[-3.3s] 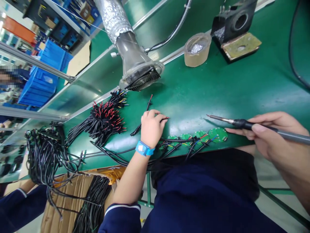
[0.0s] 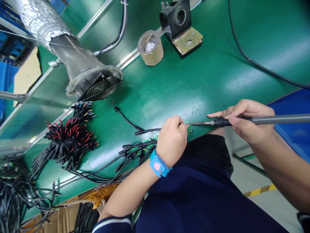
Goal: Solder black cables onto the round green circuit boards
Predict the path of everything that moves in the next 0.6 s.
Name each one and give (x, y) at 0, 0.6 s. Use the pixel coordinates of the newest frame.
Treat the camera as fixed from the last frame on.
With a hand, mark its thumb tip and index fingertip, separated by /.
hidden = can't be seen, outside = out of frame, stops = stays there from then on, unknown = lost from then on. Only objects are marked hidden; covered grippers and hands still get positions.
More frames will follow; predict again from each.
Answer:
soldering iron: (224, 122) (231, 119)
right hand: (229, 120)/(233, 121) (237, 116)/(243, 118)

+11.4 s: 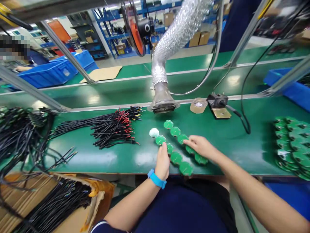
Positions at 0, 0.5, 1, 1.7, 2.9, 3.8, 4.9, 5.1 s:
strip of round green circuit boards: (183, 139) (168, 115) stops
strip of round green circuit boards: (169, 149) (177, 147) (176, 126) (172, 121) stops
strip of round green circuit boards: hidden hidden hidden (202, 149) (173, 126) stops
strip of round green circuit boards: hidden hidden hidden (189, 148) (168, 139) (166, 133) stops
strip of round green circuit boards: hidden hidden hidden (303, 143) outside (200, 160) (168, 139) (168, 139)
strip of round green circuit boards: hidden hidden hidden (289, 142) (296, 135) (177, 162) (164, 149) (165, 148)
strip of round green circuit boards: hidden hidden hidden hidden hidden (304, 143) (304, 143) outside
strip of round green circuit boards: hidden hidden hidden hidden hidden (287, 142) (287, 142) (295, 141)
left hand: (166, 143)/(173, 147) (172, 153)/(172, 145) (179, 131)/(177, 127) (190, 131)/(192, 144) (167, 145)/(167, 132) (173, 149)/(176, 156) (162, 153)/(157, 138) (162, 153)/(158, 137)

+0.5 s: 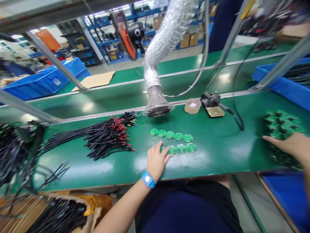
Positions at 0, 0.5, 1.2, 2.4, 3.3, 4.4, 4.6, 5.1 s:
strip of round green circuit boards: (173, 150) (170, 128) (166, 124) stops
strip of round green circuit boards: hidden hidden (197, 149) (167, 128) stops
strip of round green circuit boards: hidden hidden (184, 151) (164, 143) (160, 136) stops
strip of round green circuit boards: hidden hidden (291, 136) (303, 128) (196, 161) (164, 142) stops
strip of round green circuit boards: hidden hidden (279, 136) (284, 126) (173, 167) (161, 152) stops
strip of round green circuit boards: hidden hidden hidden hidden (292, 134) (292, 134) (302, 133) (208, 152)
strip of round green circuit boards: hidden hidden hidden hidden (277, 135) (277, 135) (284, 132) (193, 152)
left hand: (169, 156)/(168, 148) (174, 133)/(172, 129) (184, 133)/(187, 145) (163, 148)/(163, 134) (168, 153)/(173, 160) (159, 158)/(153, 142) (159, 158)/(153, 141) (195, 146)/(195, 149)

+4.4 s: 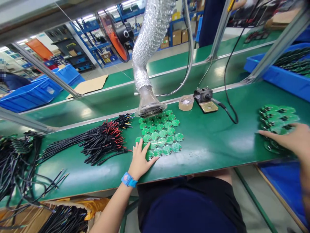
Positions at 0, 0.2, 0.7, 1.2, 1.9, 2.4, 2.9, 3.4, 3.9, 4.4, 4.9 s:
strip of round green circuit boards: (287, 122) (295, 122) (199, 149) (201, 170) (207, 117) stops
strip of round green circuit boards: (271, 123) (277, 123) (183, 151) (176, 166) (162, 163) stops
strip of round green circuit boards: hidden hidden (287, 133) (287, 133) (288, 130) (288, 128) (219, 149) (221, 150) (206, 122) stops
strip of round green circuit boards: hidden hidden (271, 133) (271, 133) (270, 128) (270, 126) (202, 145) (199, 155) (212, 147) (210, 129) (214, 129)
strip of round green circuit boards: hidden hidden hidden hidden hidden hidden (293, 131) (293, 131) (293, 131) (292, 128) (292, 140)
strip of round green circuit boards: hidden hidden hidden hidden hidden hidden (275, 128) (275, 128) (275, 128) (277, 125) (269, 133)
left hand: (156, 157)/(150, 143) (157, 157)/(150, 141) (188, 144)/(189, 146) (177, 150)/(182, 158) (156, 179)/(161, 177) (169, 168)/(177, 169) (207, 138)/(207, 145) (193, 139)/(200, 150) (204, 153)/(209, 158) (208, 149)/(201, 135) (234, 140)/(229, 135)

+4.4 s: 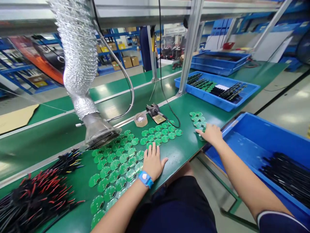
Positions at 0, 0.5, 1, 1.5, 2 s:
strip of round green circuit boards: (203, 124) (202, 134) (184, 170) (170, 149) (171, 149)
strip of round green circuit boards: (196, 124) (191, 133) (162, 171) (175, 170) (174, 167)
left hand: (167, 158)/(159, 147) (175, 145)/(173, 141) (155, 153)/(163, 163) (166, 170)/(175, 172) (174, 175)/(173, 161)
right hand: (194, 129)/(201, 126) (197, 132)/(195, 130) (181, 151)/(176, 164) (175, 153)/(171, 146) (178, 166)/(178, 166)

